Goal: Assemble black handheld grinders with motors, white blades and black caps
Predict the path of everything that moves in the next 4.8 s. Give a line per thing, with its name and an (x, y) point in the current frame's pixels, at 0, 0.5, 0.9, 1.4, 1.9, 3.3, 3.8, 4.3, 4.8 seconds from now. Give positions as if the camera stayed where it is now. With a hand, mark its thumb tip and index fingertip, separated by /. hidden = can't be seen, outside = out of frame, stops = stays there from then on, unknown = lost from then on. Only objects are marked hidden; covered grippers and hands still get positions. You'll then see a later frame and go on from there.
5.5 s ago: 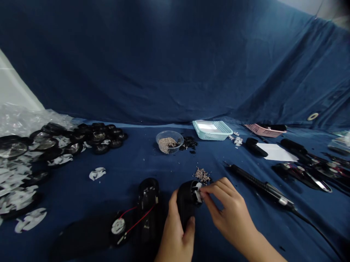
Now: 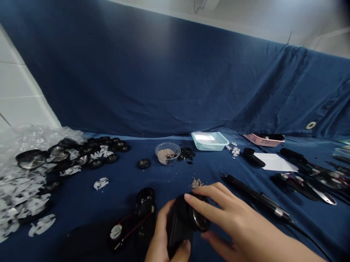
black handheld grinder body: (179, 218) (176, 206) (173, 203) (163, 197) (148, 176) outside hidden hidden hidden
round black grinder cap: (199, 214) (195, 202) (193, 198) (182, 193) (163, 170) outside hidden hidden hidden
right hand: (214, 226)/(185, 199) (193, 212)/(193, 184) (192, 207)/(193, 178) (185, 209)/(185, 177) (165, 157)/(151, 171) unknown

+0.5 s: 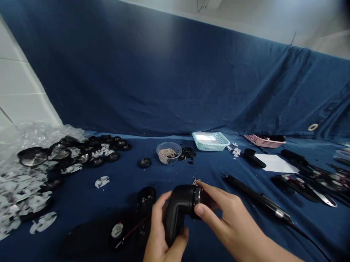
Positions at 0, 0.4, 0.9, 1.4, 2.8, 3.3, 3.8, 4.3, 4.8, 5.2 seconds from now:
black handheld grinder body: (178, 205) (175, 202) (165, 196) (151, 176) outside hidden hidden hidden hidden hidden
round black grinder cap: (197, 202) (195, 198) (184, 192) (166, 169) outside hidden hidden hidden hidden hidden
right hand: (196, 212)/(195, 184) (195, 207)/(195, 178) (188, 209)/(187, 177) (168, 157)/(154, 170) unknown

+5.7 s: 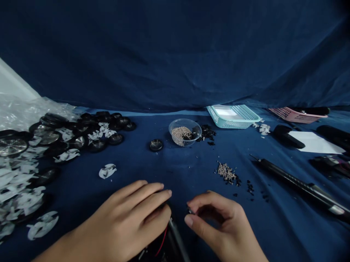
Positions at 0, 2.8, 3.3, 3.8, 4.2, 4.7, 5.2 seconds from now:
open black grinder housing with red wires: (173, 244) hidden outside (170, 261) (172, 261) (175, 252) (172, 256)

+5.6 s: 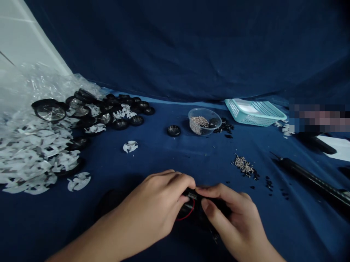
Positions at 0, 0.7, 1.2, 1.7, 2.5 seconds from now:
left hand: (183, 197)/(195, 193) (191, 191)/(199, 190) (179, 200)/(194, 190) (185, 209)/(191, 194) (192, 186)/(195, 182)
right hand: (205, 204)/(196, 198) (203, 200)/(194, 192) (204, 205)/(193, 194) (203, 208)/(190, 196) (198, 193)/(194, 190)

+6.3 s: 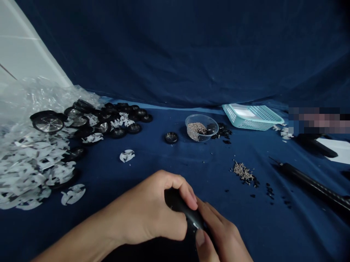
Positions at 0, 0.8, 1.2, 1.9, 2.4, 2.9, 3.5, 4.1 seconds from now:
open black grinder housing with red wires: (189, 218) (191, 238) (191, 236) (193, 229) (195, 234) (198, 238) (194, 240) (192, 243)
left hand: (180, 228)/(193, 210) (176, 201)/(191, 210) (177, 204)/(190, 211) (184, 210)/(189, 212) (182, 205)/(187, 209) (172, 211)/(202, 217) (172, 209)/(191, 209) (167, 216)/(185, 211)
right hand: (190, 229)/(183, 196) (200, 208)/(189, 211) (203, 218)/(189, 220) (200, 209)/(194, 204) (198, 215)/(201, 217) (207, 222)/(193, 213) (195, 197)/(168, 235) (191, 201)/(172, 224)

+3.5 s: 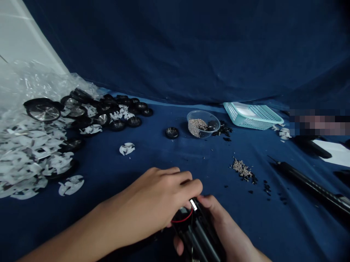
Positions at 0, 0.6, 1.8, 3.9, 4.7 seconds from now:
open black grinder housing with red wires: (195, 231) (193, 234) (192, 240) (188, 238) (186, 238)
left hand: (174, 202)/(193, 202) (168, 208)/(187, 204) (206, 174)/(198, 201) (199, 173)/(204, 216) (194, 169)/(195, 202)
right hand: (195, 191)/(168, 227) (193, 194)/(173, 216) (197, 196)/(167, 235) (191, 204)/(165, 213) (193, 201)/(156, 235)

